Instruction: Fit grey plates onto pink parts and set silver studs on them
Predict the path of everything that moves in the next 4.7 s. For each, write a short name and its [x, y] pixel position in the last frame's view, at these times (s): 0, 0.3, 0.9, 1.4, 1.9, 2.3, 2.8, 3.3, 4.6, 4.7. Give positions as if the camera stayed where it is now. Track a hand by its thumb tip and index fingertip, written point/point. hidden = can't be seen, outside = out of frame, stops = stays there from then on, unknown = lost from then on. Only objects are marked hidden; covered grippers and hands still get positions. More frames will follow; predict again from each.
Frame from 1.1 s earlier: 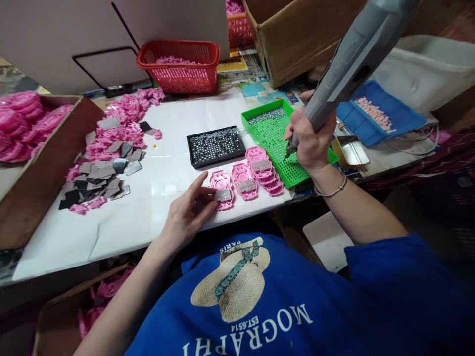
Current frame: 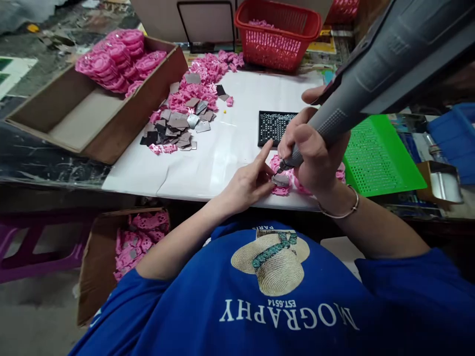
grey electric screwdriver: [375, 79] [360, 83] [374, 88] [393, 83] [361, 80] [349, 80] [366, 61] hidden [460, 4] [460, 4]
pink plastic shell with grey plate: [281, 176] [279, 176] [278, 174] [280, 175] [279, 174] [279, 176] [280, 175] [239, 165] [228, 165] [228, 165]
pink plastic shell with grey plate: [301, 183] [301, 183] [301, 183] [301, 183] [301, 183] [301, 183] [301, 183] [301, 183] [251, 160] [251, 160]
pink plastic shell with grey plate: [329, 160] [329, 160] [329, 160] [329, 160] [329, 160] [329, 160] [329, 160] [329, 160] [298, 169] [297, 169]
left hand: [272, 185]/[275, 141] [272, 185]/[275, 141] [277, 182]/[276, 154] [279, 181]/[277, 181] [279, 184]/[276, 166] [278, 184]/[274, 173] [279, 184]/[273, 176] [238, 175]/[235, 164] [276, 178]/[288, 164] [279, 174]/[288, 166]
right hand: [292, 131]/[310, 98] [285, 132]/[301, 103] [300, 127]/[312, 94] [313, 125]/[327, 88] [291, 121]/[299, 97] [275, 129]/[290, 104] [291, 119]/[304, 96] unknown

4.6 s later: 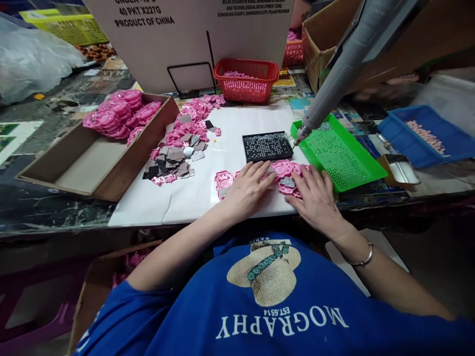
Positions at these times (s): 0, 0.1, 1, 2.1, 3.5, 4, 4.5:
pink plastic shell with grey plate: [224, 184] [224, 184] [224, 184] hidden [205, 180] [206, 182] hidden
pink plastic shell with grey plate: [243, 177] [244, 177] [247, 178] [224, 192] stops
pink plastic shell with grey plate: [285, 178] [284, 178] [272, 181] [245, 182] stops
pink plastic shell with dark grey plate: hidden hidden [291, 179] [264, 184] [251, 183] stops
pink plastic shell with grey plate: hidden hidden hidden [282, 181] [272, 183] stops
left hand: [267, 189]/[275, 175] [270, 185]/[276, 176] [263, 187]/[257, 175] [235, 213]/[225, 179] [235, 216]/[223, 179] [236, 214]/[224, 179] [231, 205]/[220, 175]
right hand: [286, 195]/[292, 171] [286, 195]/[289, 174] [276, 201]/[279, 175] [258, 206]/[250, 184] [245, 49]/[246, 61] unknown

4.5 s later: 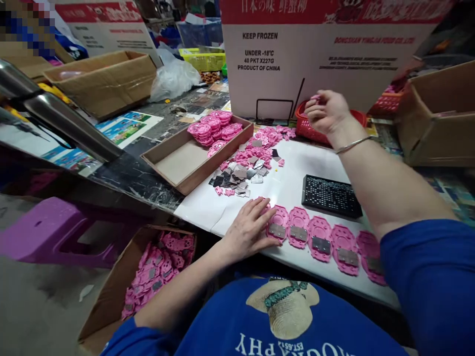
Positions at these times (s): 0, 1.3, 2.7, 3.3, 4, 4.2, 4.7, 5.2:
handful of small pink pegs: [315, 101] [270, 173] hidden [263, 195] hidden hidden hidden hidden
left hand: [280, 244]/[278, 209] [266, 175]/[264, 181] [265, 223]/[264, 217] stops
right hand: [318, 93]/[323, 100] [270, 173]/[275, 172] unknown

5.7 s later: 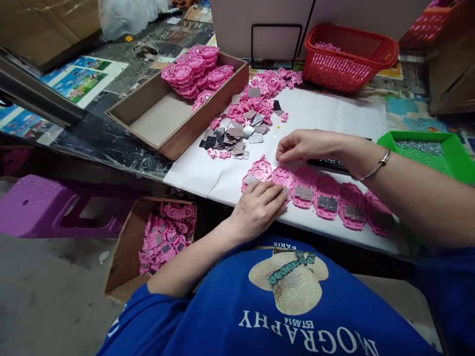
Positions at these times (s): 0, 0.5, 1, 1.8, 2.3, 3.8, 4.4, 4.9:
left hand: [287, 207]/[289, 195] [287, 206]/[289, 195] [287, 206]/[289, 197] [303, 207]/[305, 196] [300, 208]/[303, 197] [301, 155]/[300, 162] [306, 206]/[308, 197] [307, 208]/[306, 197]

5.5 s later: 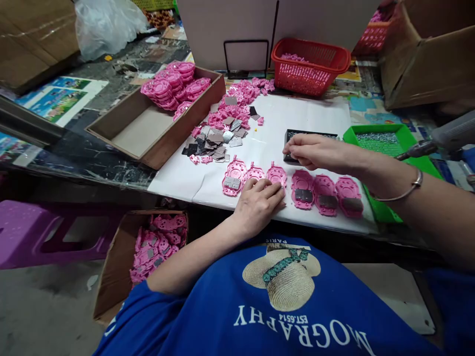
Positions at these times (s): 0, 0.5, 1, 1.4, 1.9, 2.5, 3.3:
left hand: [285, 201]/[285, 192] [305, 207]/[308, 197] [298, 212]/[302, 203] [298, 211]/[302, 203] [299, 213]/[301, 203] [300, 211]/[300, 202] [320, 216]/[324, 200]
right hand: [285, 150]/[286, 156] [301, 160]/[295, 166] [293, 169]/[297, 175] [286, 170]/[291, 176] [284, 172]/[292, 170] [319, 167]/[312, 167] [325, 161]/[329, 163]

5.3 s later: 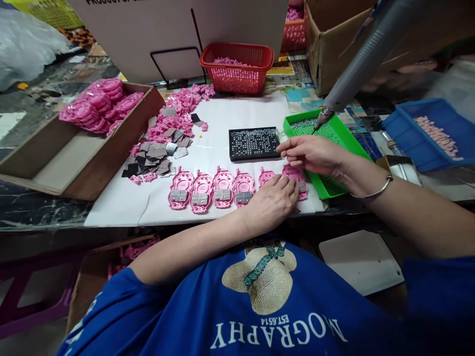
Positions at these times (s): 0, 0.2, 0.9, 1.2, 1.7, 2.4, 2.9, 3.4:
handful of small pink pegs: hidden hidden hidden hidden hidden [276, 139] [213, 50] hidden
left hand: [296, 204]/[300, 186] [287, 200]/[295, 187] [283, 200]/[292, 188] [283, 200]/[291, 187] [284, 201]/[292, 188] [285, 199]/[293, 188] [224, 177]/[230, 167] [155, 125]/[159, 120]
right hand: [284, 157]/[279, 153] [278, 157]/[278, 156] [276, 160]/[274, 163] [275, 163]/[278, 166] [275, 161]/[278, 165] [272, 140]/[277, 149] [202, 42]/[209, 45] [205, 52]/[204, 57]

